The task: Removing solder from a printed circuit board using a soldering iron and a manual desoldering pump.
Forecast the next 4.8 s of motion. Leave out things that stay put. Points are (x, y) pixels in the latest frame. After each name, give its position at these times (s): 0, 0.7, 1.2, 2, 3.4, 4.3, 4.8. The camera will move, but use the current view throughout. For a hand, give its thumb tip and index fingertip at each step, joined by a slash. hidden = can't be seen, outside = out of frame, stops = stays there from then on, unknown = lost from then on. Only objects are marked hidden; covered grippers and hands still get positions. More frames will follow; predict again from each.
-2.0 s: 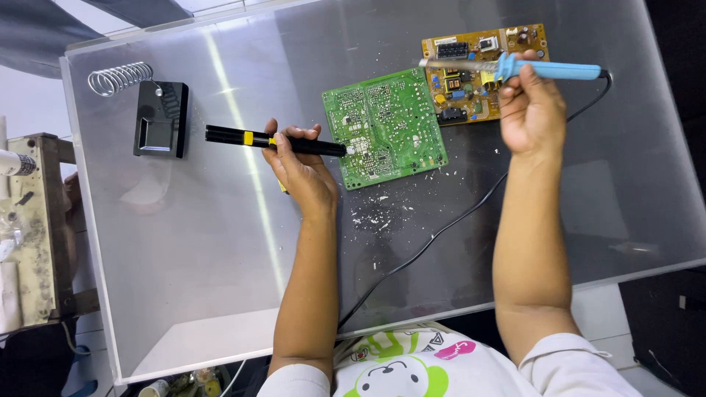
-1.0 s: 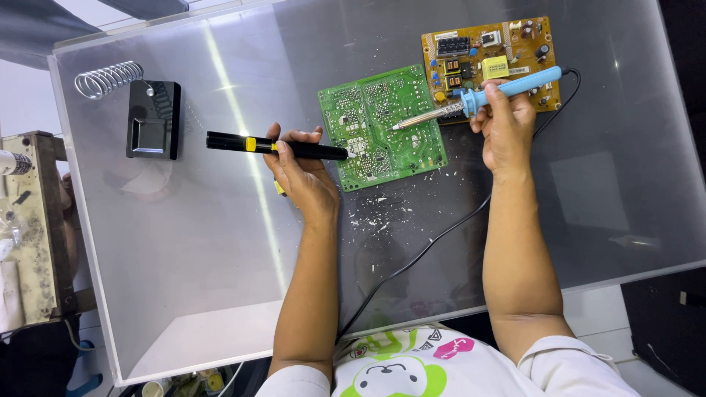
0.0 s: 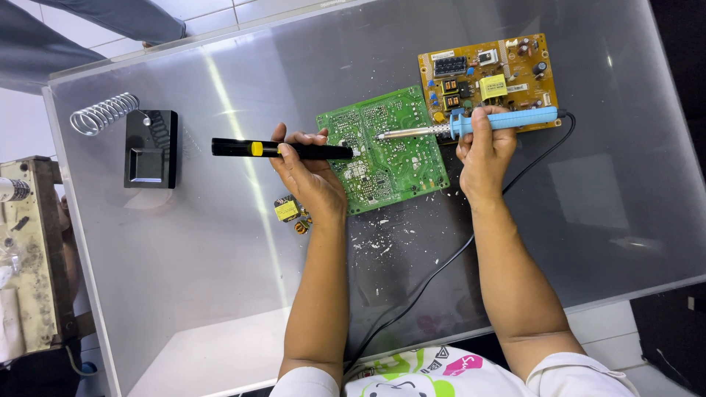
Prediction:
blue-handled soldering iron: (470, 125) (471, 124) (471, 123) (471, 124) (471, 132) (482, 116) (461, 121)
black and yellow desoldering pump: (284, 150) (281, 149) (281, 145) (284, 140) (304, 133) (269, 156) (286, 140)
left hand: (279, 149)/(279, 130) (277, 149)/(276, 129) (277, 145)/(275, 124) (280, 141)/(278, 121) (309, 133)/(305, 115) (197, 164)/(271, 175) (290, 129)/(289, 119)
right hand: (481, 110)/(479, 113) (481, 110)/(479, 113) (480, 108)/(480, 111) (480, 110)/(480, 112) (469, 118)/(475, 122) (501, 107)/(494, 110) (485, 115)/(474, 117)

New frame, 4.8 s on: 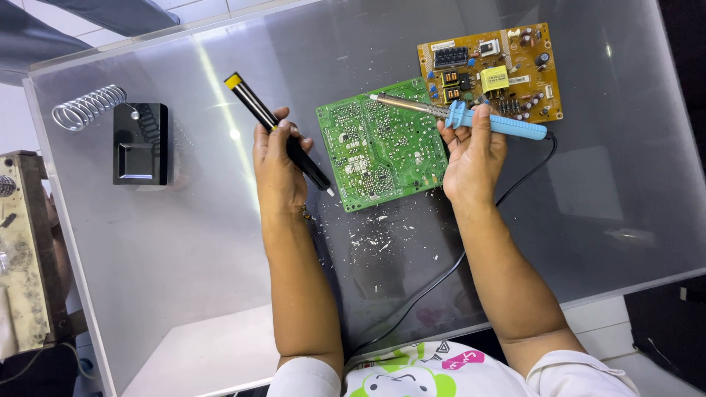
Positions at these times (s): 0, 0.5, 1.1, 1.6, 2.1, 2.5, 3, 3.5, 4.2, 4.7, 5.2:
blue-handled soldering iron: (461, 115) (465, 126) (468, 131) (470, 132) stops
black and yellow desoldering pump: (281, 135) (300, 146) (253, 177) (250, 178) (260, 164) (285, 142) (287, 141) (291, 140) (295, 142) (298, 142) (303, 142)
left hand: (286, 123)/(284, 112) (304, 132)/(311, 123) (171, 218)/(275, 193) (168, 183)/(263, 202) (222, 157)/(245, 136) (303, 130)/(274, 117) (305, 129)/(275, 114) (307, 130)/(275, 111) (312, 132)/(279, 113) (316, 131)/(282, 112) (320, 131)/(288, 112)
right hand: (486, 108)/(475, 110) (492, 120)/(474, 125) (494, 127)/(480, 125) (493, 127)/(481, 133) (498, 128)/(485, 128) (491, 125)/(483, 131) (489, 126)/(483, 131) (483, 122)/(480, 126) (477, 123)/(479, 125) (476, 129)/(480, 130) (480, 125)/(480, 126)

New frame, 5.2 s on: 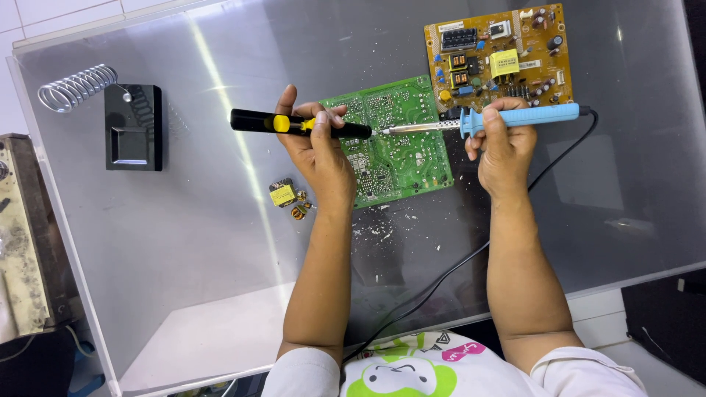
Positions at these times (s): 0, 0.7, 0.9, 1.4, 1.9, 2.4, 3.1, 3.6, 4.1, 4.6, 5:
blue-handled soldering iron: (480, 121) (487, 136) (484, 140) (484, 143) (481, 142) (483, 130) (482, 133) (481, 138) (479, 148) (465, 186) (450, 203)
black and yellow desoldering pump: (303, 126) (284, 149) (266, 159) (268, 152) (291, 141) (306, 114) (312, 115) (311, 115) (307, 115) (305, 123) (310, 124)
left hand: (321, 114)/(287, 93) (213, 185)/(307, 151) (191, 182)/(285, 176) (235, 143)/(258, 124) (279, 129)/(293, 117) (329, 109)/(305, 86) (336, 111)/(311, 84) (336, 112)/(310, 84) (331, 112)/(303, 85) (322, 114)/(291, 94) (327, 116)/(296, 95)
right hand: (488, 110)/(488, 111) (492, 123)/(492, 126) (484, 127)/(485, 129) (481, 130)/(484, 132) (477, 126)/(481, 131) (476, 112)/(480, 122) (480, 116)/(484, 125) (477, 125)/(483, 129) (477, 140)/(484, 140) (461, 185)/(470, 181) (446, 209)/(456, 203)

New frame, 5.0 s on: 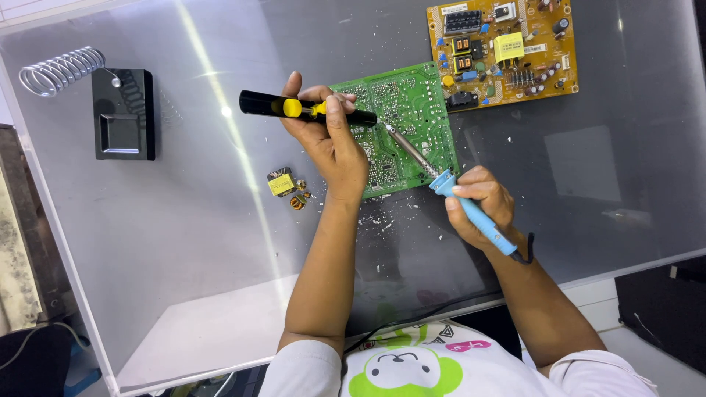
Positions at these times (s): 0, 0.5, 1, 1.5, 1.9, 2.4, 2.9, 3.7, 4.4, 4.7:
blue-handled soldering iron: (453, 192) (531, 133) (555, 68) (513, 99) (507, 104) (505, 110) (507, 111) (505, 103) (521, 100) (518, 100)
black and yellow desoldering pump: (310, 110) (325, 111) (279, 136) (282, 129) (279, 118) (298, 113) (308, 113) (313, 107) (326, 108) (294, 122)
left hand: (328, 102)/(295, 80) (348, 104)/(325, 82) (209, 161)/(300, 153) (262, 120)/(272, 109) (297, 101)/(269, 89) (318, 102)/(296, 77) (339, 100)/(304, 70) (335, 94)/(289, 66) (345, 97)/(317, 70) (224, 157)/(322, 127)
right hand: (449, 198)/(459, 192) (543, 137)/(541, 126) (579, 38)/(558, 62) (537, 75)/(512, 93) (528, 86)/(500, 92) (518, 94)/(500, 105) (507, 96)/(496, 104) (513, 81)/(499, 99) (546, 81)/(521, 94) (541, 83)/(516, 88)

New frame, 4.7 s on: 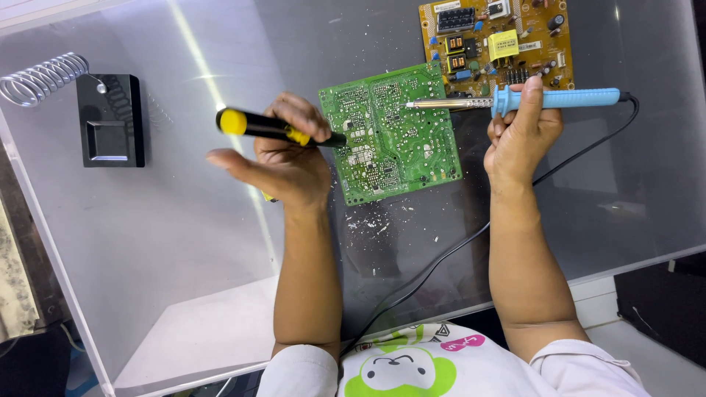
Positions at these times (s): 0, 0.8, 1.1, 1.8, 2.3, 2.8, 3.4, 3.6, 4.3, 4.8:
blue-handled soldering iron: (513, 100) (479, 103) (504, 107) (507, 107) (511, 108) (510, 107) (510, 103) (510, 105) (529, 100) (511, 106)
black and yellow desoldering pump: (282, 130) (264, 136) (282, 129) (288, 127) (289, 127) (290, 125) (282, 112) (304, 114) (334, 110) (267, 145)
left hand: (211, 168)/(311, 134) (232, 128)/(252, 113) (283, 114)/(274, 98) (311, 111)/(286, 95) (312, 110)/(286, 94) (318, 110)/(290, 93) (298, 99)/(260, 76) (316, 98)/(276, 77) (348, 96)/(319, 72) (184, 188)/(287, 160)
right hand: (536, 83)/(510, 88) (512, 92)/(485, 92) (530, 93)/(504, 95) (530, 92)/(506, 96) (533, 93)/(509, 99) (528, 90)/(508, 96) (521, 87)/(510, 96) (520, 88)/(510, 98) (556, 88)/(532, 88) (528, 90)/(513, 101)

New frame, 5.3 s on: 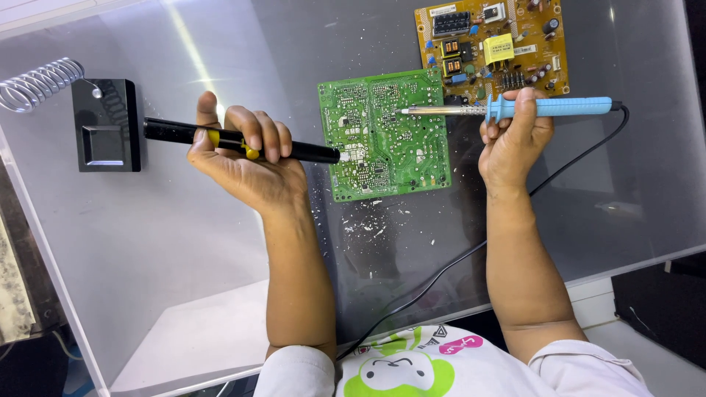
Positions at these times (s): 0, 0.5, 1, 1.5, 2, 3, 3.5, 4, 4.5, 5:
blue-handled soldering iron: (506, 108) (505, 108) (505, 110) (507, 105) (509, 103) (453, 100) (448, 106) (446, 107) (444, 110) (435, 120)
black and yellow desoldering pump: (244, 142) (291, 116) (317, 114) (326, 115) (237, 126) (209, 145) (229, 126) (238, 122) (242, 119) (249, 117)
left hand: (206, 132)/(213, 97) (304, 99)/(262, 81) (331, 98)/(291, 78) (340, 99)/(308, 76) (252, 117)/(203, 105) (190, 137)/(195, 113) (211, 123)/(204, 99) (226, 117)/(213, 94) (249, 111)/(217, 92) (265, 107)/(225, 91)
right hand: (525, 92)/(507, 103) (523, 93)/(503, 99) (518, 93)/(502, 102) (528, 90)/(509, 94) (538, 90)/(516, 89) (465, 84)/(452, 93) (458, 92)/(444, 100) (457, 93)/(444, 102) (448, 98)/(440, 105) (428, 106)/(428, 110)

